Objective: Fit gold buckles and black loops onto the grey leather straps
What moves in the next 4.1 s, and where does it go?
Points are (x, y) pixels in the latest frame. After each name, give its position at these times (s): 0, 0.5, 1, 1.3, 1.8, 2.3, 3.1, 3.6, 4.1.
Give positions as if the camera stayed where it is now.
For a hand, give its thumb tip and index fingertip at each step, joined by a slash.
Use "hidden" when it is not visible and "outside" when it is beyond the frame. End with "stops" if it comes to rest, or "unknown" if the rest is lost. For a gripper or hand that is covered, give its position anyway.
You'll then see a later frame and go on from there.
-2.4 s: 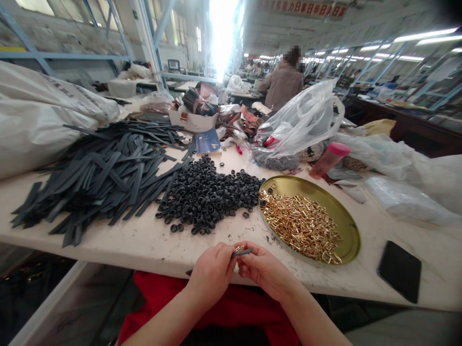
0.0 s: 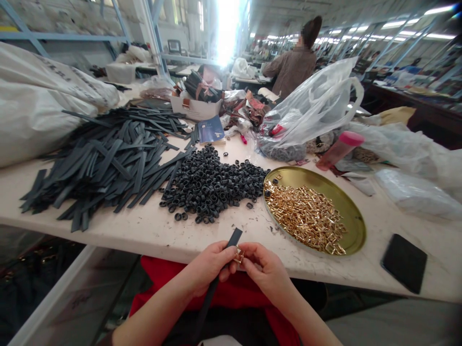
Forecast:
grey leather strap: (217, 275) (219, 269) (232, 242) (235, 252) (239, 249) (238, 250) (234, 251) (231, 224) (234, 238)
gold buckle: (239, 255) (241, 252) (245, 244) (240, 248) (235, 253) (237, 253) (235, 249) hidden hidden
black loop: hidden hidden hidden hidden (249, 205) (249, 205) (249, 205) (244, 202) (245, 232)
left hand: (240, 251)/(240, 260) (242, 248)/(241, 254) (234, 245)/(236, 258) (238, 256)/(239, 269) (237, 254)/(235, 265) (238, 255)/(236, 262) (241, 256)/(231, 260) (231, 224)/(230, 231) (235, 240)/(234, 248)
right hand: (242, 261)/(237, 252) (241, 254)/(241, 246) (247, 244)/(244, 239) (243, 247)/(240, 243) (241, 249)/(239, 252) (244, 246)/(244, 255) (240, 252)/(241, 255) (246, 205)/(245, 209) (247, 232)/(245, 229)

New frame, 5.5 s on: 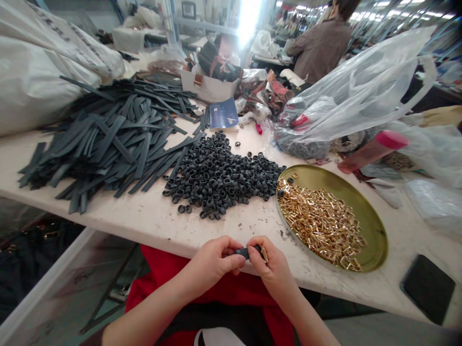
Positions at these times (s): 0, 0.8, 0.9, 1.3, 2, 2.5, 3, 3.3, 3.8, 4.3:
grey leather strap: (241, 253) (252, 283) (253, 284) (243, 237) (234, 232) stops
gold buckle: (263, 255) (280, 295) (275, 285) (264, 235) hidden hidden hidden hidden (262, 225) (262, 225)
black loop: (246, 253) (262, 296) (264, 300) (255, 266) (245, 229) hidden hidden hidden hidden hidden
grey leather strap: hidden hidden hidden hidden (127, 206) (197, 290) (186, 279) (221, 232) (239, 245) (238, 235)
black loop: hidden hidden hidden hidden hidden hidden (236, 211) (253, 213) (246, 242) hidden
left hand: (244, 261)/(245, 255) (258, 301)/(261, 278) (257, 302)/(261, 307) (235, 236)/(233, 229) (149, 181)/(149, 186) (214, 265)/(216, 268) (202, 248)/(206, 248) (220, 241)/(224, 244) (238, 252)/(243, 253) (236, 238)/(235, 244)
right hand: (250, 248)/(250, 248) (265, 289)/(259, 294) (270, 289)/(257, 282) (253, 233)/(252, 233) (258, 224)/(260, 216) (236, 225)/(233, 224) (234, 210)/(237, 214) (257, 206)/(250, 208) (245, 239)/(247, 244) (299, 197)/(295, 198)

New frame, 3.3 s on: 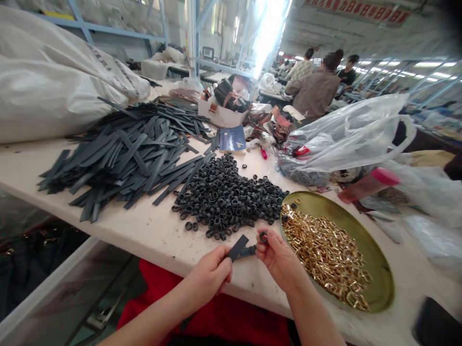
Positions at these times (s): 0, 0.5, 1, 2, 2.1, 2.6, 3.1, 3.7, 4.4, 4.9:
grey leather strap: (232, 254) (250, 269) (248, 258) (255, 267) (250, 271) (255, 279) (253, 273) (251, 283) (250, 296) (244, 249)
black loop: (263, 236) (257, 266) hidden hidden hidden hidden hidden hidden hidden hidden
gold buckle: hidden hidden (303, 221) (275, 270) (267, 275) (271, 269) (247, 280) (245, 287) (246, 295) hidden
left hand: (231, 263)/(234, 267) (250, 277)/(253, 278) (247, 262)/(245, 268) (274, 268)/(266, 272) (266, 274)/(259, 279) (251, 286)/(251, 298) (250, 282)/(249, 291) (246, 286)/(244, 299) (250, 303)/(243, 314) (244, 254)/(244, 258)
right hand: (268, 231)/(260, 231) (257, 263)/(257, 268) (306, 224)/(301, 225) (278, 267)/(274, 277) (271, 277)/(268, 278) (278, 273)/(271, 261) (254, 278)/(250, 276) (250, 294)/(248, 282) (253, 296)/(254, 299) (259, 228)/(254, 226)

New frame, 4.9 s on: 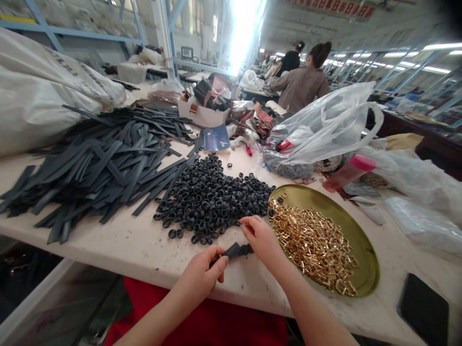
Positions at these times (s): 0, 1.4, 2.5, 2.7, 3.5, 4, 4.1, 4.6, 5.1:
grey leather strap: (228, 254) (245, 285) (238, 300) (242, 319) outside (248, 320) (251, 305) (232, 274) (228, 263)
gold buckle: hidden (239, 284) (257, 299) (262, 319) outside (266, 325) (268, 311) hidden hidden
black loop: (240, 223) (249, 284) (240, 300) (244, 318) outside hidden hidden hidden hidden
left hand: (227, 260)/(228, 263) (242, 291)/(246, 279) (242, 311)/(244, 297) (243, 330)/(250, 314) outside (246, 322)/(246, 345) (252, 308)/(251, 327) (156, 200)/(159, 195) (168, 190)/(163, 186)
right hand: (243, 229)/(239, 227) (262, 280)/(249, 281) (245, 297)/(243, 299) (248, 312)/(246, 315) (257, 342)/(248, 339) (255, 321)/(246, 315) (258, 303)/(248, 297) (243, 263)/(253, 239) (242, 255)/(251, 237)

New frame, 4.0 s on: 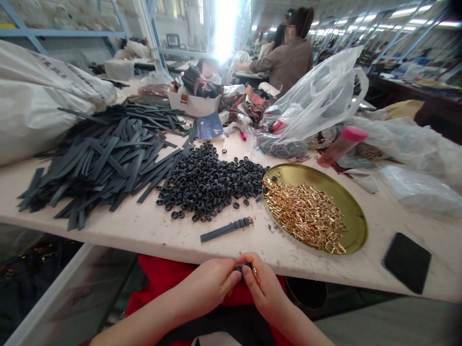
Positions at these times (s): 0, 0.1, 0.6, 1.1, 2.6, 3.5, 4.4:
grey leather strap: (239, 269) (240, 258) (221, 237) (217, 233) hidden (214, 238) (214, 238)
gold buckle: (255, 273) (257, 264) hidden hidden hidden (255, 224) (255, 224)
grey leather strap: hidden hidden hidden (167, 162) (219, 227) (236, 244) (229, 225)
black loop: hidden hidden hidden hidden (236, 217) (237, 244) hidden
left hand: (237, 270)/(238, 287) (242, 261)/(243, 276) (154, 184)/(157, 181) (165, 177)/(161, 173) (216, 233)/(218, 243) (231, 251)/(233, 242) (242, 211)/(243, 223)
right hand: (244, 270)/(238, 267) (248, 258)/(240, 255) (237, 233)/(246, 212) (236, 226)/(244, 211) (235, 217)/(239, 220) (233, 251)/(241, 224) (260, 208)/(259, 210)

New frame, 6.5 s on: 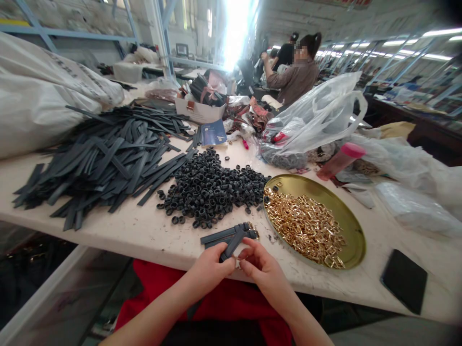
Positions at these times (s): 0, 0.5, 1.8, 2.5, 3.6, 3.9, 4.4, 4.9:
grey leather strap: (223, 258) (221, 271) (235, 271) (236, 272) (228, 232) (234, 252) (231, 258) (225, 259)
gold buckle: (238, 262) (241, 266) (232, 270) (231, 269) hidden hidden (228, 256) (231, 254)
black loop: hidden hidden hidden hidden (244, 222) (246, 246) (235, 256) (232, 261)
left hand: (231, 260)/(233, 263) (239, 263)/(237, 271) (238, 277)/(232, 286) (240, 277)/(226, 284) (232, 233)/(233, 239) (239, 254)/(236, 267) (232, 263)/(235, 254) (231, 264)/(226, 254)
right hand: (242, 260)/(242, 242) (245, 264)/(243, 259) (237, 269)/(238, 274) (236, 275)/(242, 280) (243, 222)/(246, 227) (246, 246)/(249, 248) (238, 260)/(236, 257) (233, 257)/(231, 262)

